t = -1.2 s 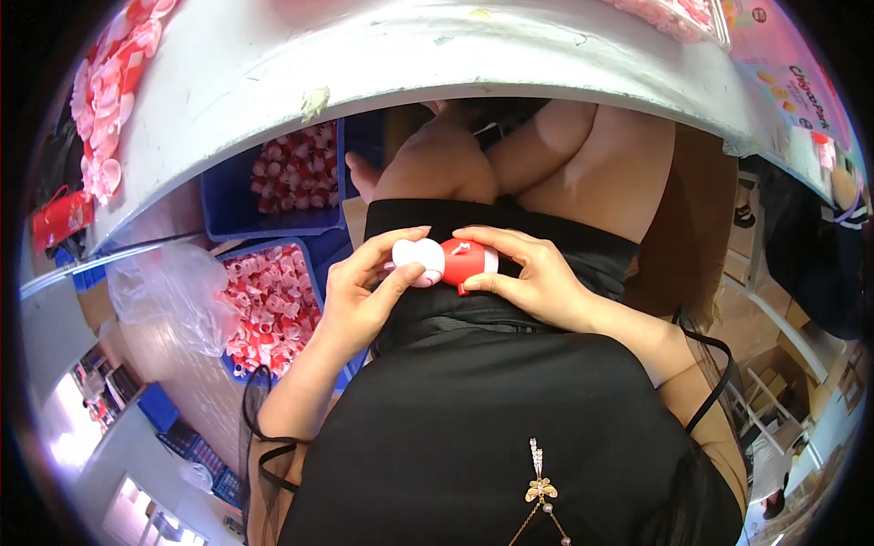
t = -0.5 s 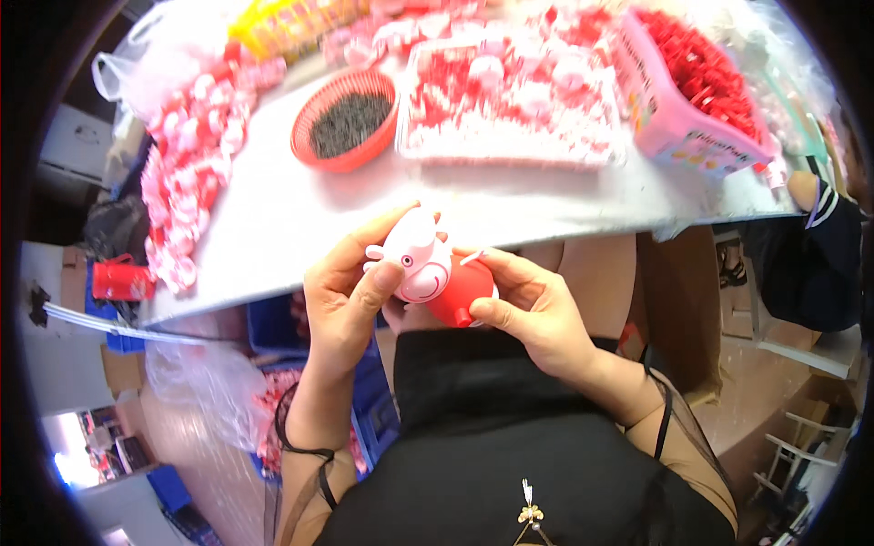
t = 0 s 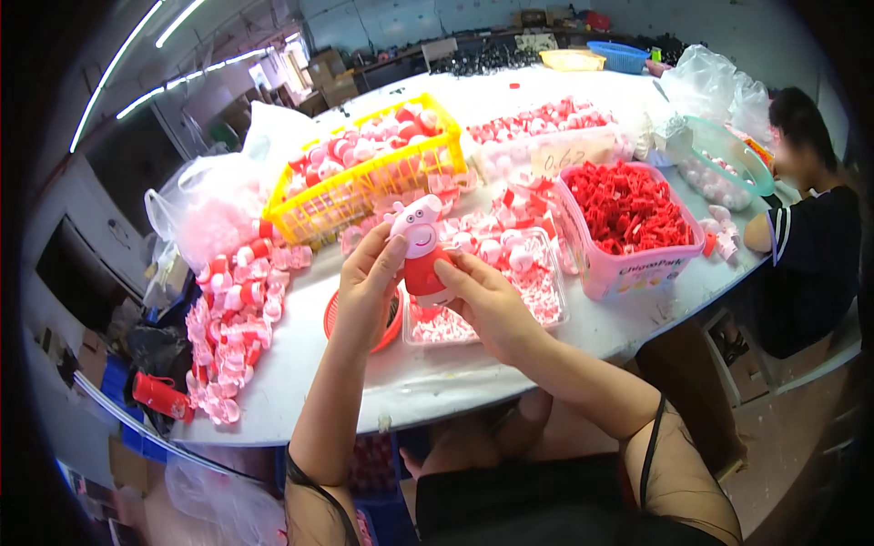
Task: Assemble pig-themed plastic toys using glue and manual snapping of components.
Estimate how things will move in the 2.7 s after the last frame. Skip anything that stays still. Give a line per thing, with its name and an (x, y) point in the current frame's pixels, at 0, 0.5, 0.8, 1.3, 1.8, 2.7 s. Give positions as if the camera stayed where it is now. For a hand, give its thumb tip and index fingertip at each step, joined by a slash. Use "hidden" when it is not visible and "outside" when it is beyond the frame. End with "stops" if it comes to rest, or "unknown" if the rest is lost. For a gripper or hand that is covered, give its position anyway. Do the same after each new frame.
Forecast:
pink pig toy with red dress: (422, 253) (435, 182) (447, 180) (445, 185) (446, 186) (470, 217)
left hand: (392, 236)/(408, 213) (414, 188)/(421, 165) (444, 218)/(442, 186) (446, 221)/(441, 190) (448, 222)/(443, 189) (473, 255)/(466, 204)
right hand: (442, 263)/(424, 254) (439, 191)/(438, 181) (452, 193)/(450, 181) (449, 197)/(448, 187) (453, 198)/(451, 186) (500, 159)/(473, 156)

